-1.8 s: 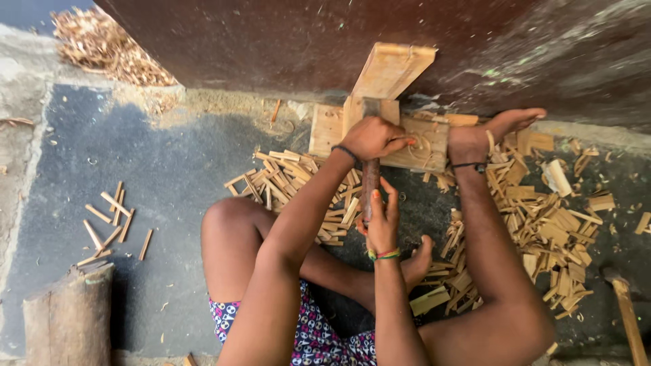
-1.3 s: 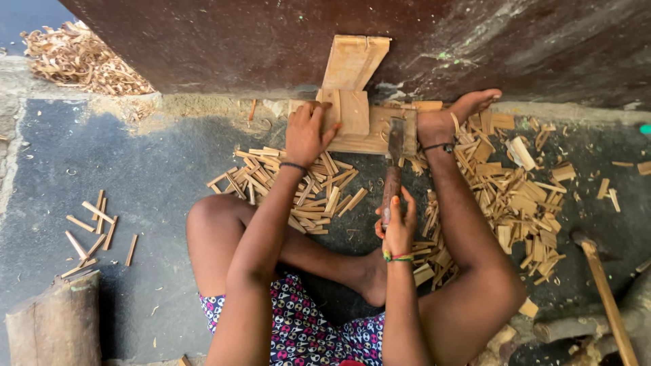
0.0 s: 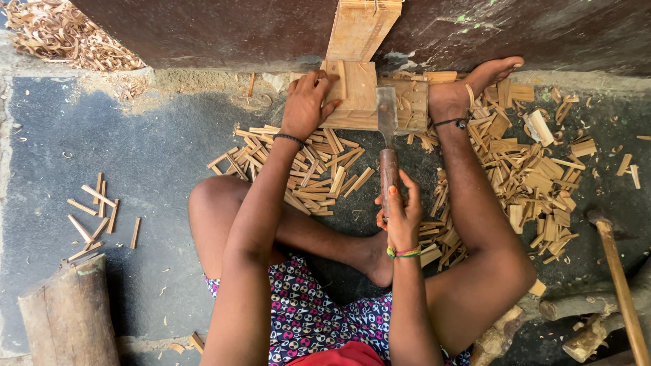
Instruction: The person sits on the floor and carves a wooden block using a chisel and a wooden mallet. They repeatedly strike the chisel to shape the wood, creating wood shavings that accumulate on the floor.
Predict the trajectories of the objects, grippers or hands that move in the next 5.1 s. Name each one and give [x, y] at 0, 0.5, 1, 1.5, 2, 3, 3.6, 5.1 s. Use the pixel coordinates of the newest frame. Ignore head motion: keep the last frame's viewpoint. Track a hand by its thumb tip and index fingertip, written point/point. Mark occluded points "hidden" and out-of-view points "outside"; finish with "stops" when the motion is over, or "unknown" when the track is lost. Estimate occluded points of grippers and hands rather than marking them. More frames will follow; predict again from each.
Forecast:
wide chisel with wooden handle: [388, 155] [387, 156] [392, 155] [385, 160] [397, 155] [377, 163] [372, 161] [367, 130]
thin wooden stick: [342, 80] [347, 86] [346, 82] [353, 80] stops
left hand: [340, 103]/[336, 78] [343, 110]/[347, 91] [342, 104]/[339, 86] [352, 103]/[336, 91] [373, 121]/[353, 80] [409, 153]/[389, 147] [406, 139]/[390, 142] [408, 106]/[396, 105]
right hand: [391, 187]/[397, 172] [390, 187]/[396, 172] [395, 188]/[401, 173] [388, 187]/[389, 175] [402, 189]/[405, 176] [389, 193]/[386, 181] [384, 190]/[384, 180] [367, 161]/[372, 153]

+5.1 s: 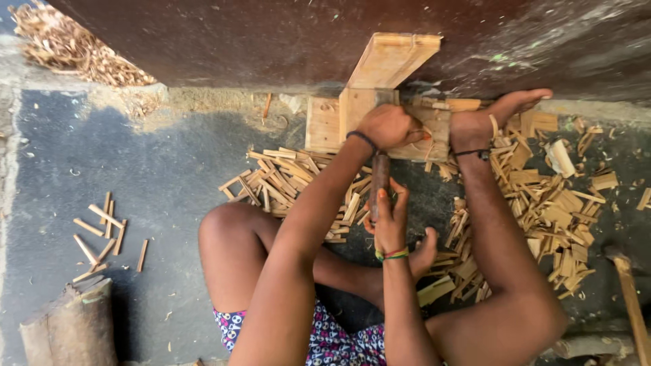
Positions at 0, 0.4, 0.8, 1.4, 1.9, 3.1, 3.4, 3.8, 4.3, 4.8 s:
wide chisel with wooden handle: [381, 159] [417, 167] [442, 184] [421, 185] [413, 186] [387, 198] [382, 194] [378, 186] [372, 152] [373, 153]
thin wooden stick: [378, 114] [378, 114] [373, 110] [367, 106] [366, 110] [368, 109] [368, 109] [368, 109] hidden hidden
left hand: [427, 137]/[412, 134] [392, 141]/[377, 127] [374, 136]/[376, 108] [368, 129]/[367, 107] [367, 133]/[371, 97] [425, 186]/[400, 182] [422, 177]/[400, 173] [416, 171]/[398, 167] [412, 137]/[400, 135] [411, 128]/[388, 127]
right hand: [382, 193]/[386, 182] [424, 204]/[421, 192] [447, 220]/[442, 208] [425, 219]/[424, 209] [418, 221]/[419, 210] [401, 232]/[397, 220] [391, 228]/[393, 218] [385, 221]/[385, 210] [375, 185]/[375, 174] [382, 181]/[378, 171]

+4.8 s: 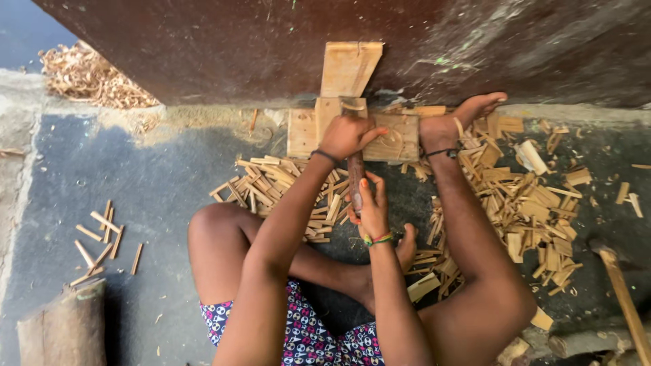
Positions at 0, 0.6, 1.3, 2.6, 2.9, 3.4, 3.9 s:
wide chisel with wooden handle: [355, 158] [385, 180] [404, 180] [387, 199] [392, 197] [403, 196] [381, 195]
left hand: [385, 132]/[367, 134] [354, 135]/[343, 112] [347, 134]/[339, 115] [152, 190]/[107, 186] [292, 151]/[270, 122] [337, 153]/[333, 123] [370, 160]/[366, 128]
right hand: [365, 182]/[362, 175] [392, 206]/[393, 200] [408, 211]/[412, 203] [392, 231]/[395, 222] [395, 230]/[400, 222] [404, 230]/[408, 222] [385, 231]/[390, 222]

